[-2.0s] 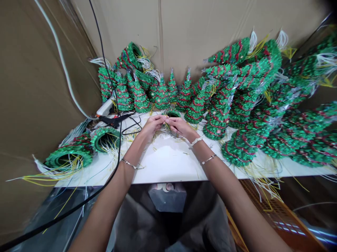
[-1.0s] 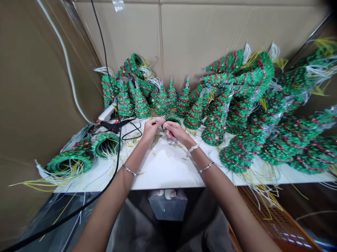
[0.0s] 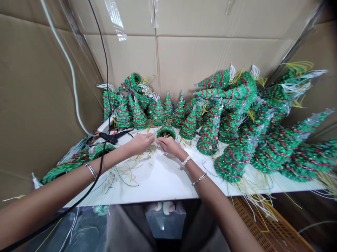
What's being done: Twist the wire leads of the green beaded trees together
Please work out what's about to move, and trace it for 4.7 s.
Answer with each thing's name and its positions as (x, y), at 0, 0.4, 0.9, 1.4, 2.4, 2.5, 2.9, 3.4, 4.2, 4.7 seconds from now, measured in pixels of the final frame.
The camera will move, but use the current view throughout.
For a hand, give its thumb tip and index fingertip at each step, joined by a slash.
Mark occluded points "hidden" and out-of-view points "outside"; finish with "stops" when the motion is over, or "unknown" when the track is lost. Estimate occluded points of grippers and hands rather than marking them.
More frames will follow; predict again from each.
right hand: (158, 142)/(158, 147) (156, 146)/(156, 149) (155, 145)/(155, 147) (156, 144)/(156, 146) (158, 142)/(158, 144) (157, 142)/(157, 143) (157, 141)/(157, 142) (157, 140)/(157, 141) (160, 137)/(159, 142) (165, 133)/(165, 133)

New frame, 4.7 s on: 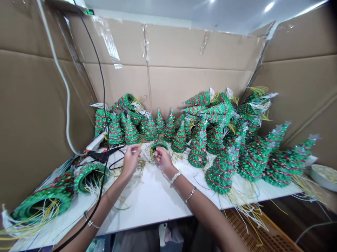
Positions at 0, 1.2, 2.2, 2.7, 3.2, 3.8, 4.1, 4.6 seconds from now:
green beaded tree with wire leads: (159, 148) (284, 65) (238, 97) (240, 99) stops
green beaded tree with wire leads: (223, 170) (223, 170) (223, 170) (223, 170) (223, 170) (223, 170) (225, 167) (160, 145)
left hand: (141, 149)/(138, 147) (143, 152)/(140, 149) (149, 154)/(146, 151) (149, 153)/(147, 151) (147, 154)/(146, 152) (150, 156)/(151, 154) (151, 154)/(151, 153) (154, 179)/(168, 159)
right hand: (157, 148)/(157, 149) (315, 52)/(295, 75) (245, 94)/(245, 90) (204, 131)/(202, 128) (198, 133)/(199, 132) (221, 153)/(229, 154) (226, 147)/(239, 150) (160, 119)/(169, 120)

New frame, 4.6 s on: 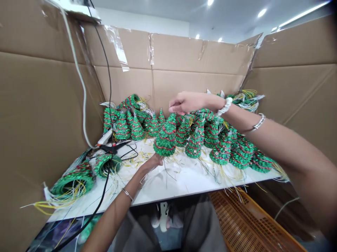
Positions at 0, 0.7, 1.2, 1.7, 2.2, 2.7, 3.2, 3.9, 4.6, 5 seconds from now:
green beaded tree with wire leads: (166, 137) (160, 140) (159, 139) (161, 141) stops
left hand: (163, 163)/(172, 149) (165, 149)/(167, 156) (167, 144)/(168, 152) (168, 146)/(167, 151) (166, 152)/(165, 149) (158, 146)/(159, 144) stops
right hand: (169, 114)/(175, 116) (162, 126)/(165, 128) (169, 137)/(168, 135) (171, 141)/(169, 140) (162, 143)/(162, 143) (163, 144)/(160, 142) (163, 144)/(161, 146) (163, 145)/(159, 144) (163, 147)/(161, 150) (164, 144)/(164, 151)

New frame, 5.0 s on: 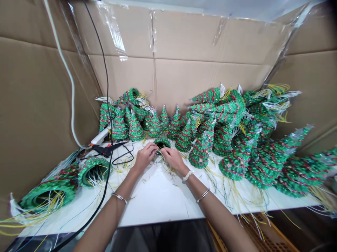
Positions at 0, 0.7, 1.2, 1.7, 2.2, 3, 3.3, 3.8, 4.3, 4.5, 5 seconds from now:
green beaded tree with wire leads: (162, 143) (161, 143) (162, 144) (161, 143) (161, 145) (168, 137) (140, 127) (68, 161) stops
left hand: (157, 150)/(158, 150) (163, 157)/(166, 157) (157, 151)/(161, 151) (160, 152)/(162, 148) (151, 148)/(156, 145) (154, 151)/(158, 152) (156, 151)/(159, 151) (155, 152)/(159, 154) (157, 153)/(161, 155) (157, 153)/(161, 155) (165, 153)/(165, 146)
right hand: (163, 149)/(163, 157) (163, 149)/(160, 152) (163, 151)/(161, 152) (162, 151)/(161, 149) (167, 147)/(162, 146) (165, 141)/(166, 134) (134, 137)/(136, 124) (18, 182)/(51, 160) (154, 122)/(152, 117) (198, 130)/(201, 124) (201, 119)/(196, 116)

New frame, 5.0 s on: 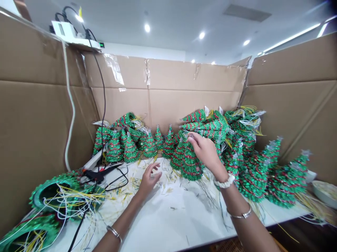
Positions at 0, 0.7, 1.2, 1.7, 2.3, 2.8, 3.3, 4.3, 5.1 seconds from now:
green beaded tree with wire leads: (191, 162) (153, 156) (154, 165) (157, 163) (163, 162) stops
left hand: (161, 173)/(160, 165) (163, 173)/(166, 179) (162, 169)/(160, 177) (164, 170)/(161, 176) (154, 167)/(157, 169) (158, 172)/(160, 169) (159, 173)/(160, 172) (160, 172)/(161, 171) (160, 171)/(160, 165)
right hand: (190, 138)/(187, 136) (157, 137)/(156, 138) (158, 151)/(159, 148) (164, 165)/(161, 166) (163, 168)/(162, 167) (164, 172)/(161, 169) (164, 172)/(164, 171) (164, 169)/(164, 169) (165, 169)/(163, 168)

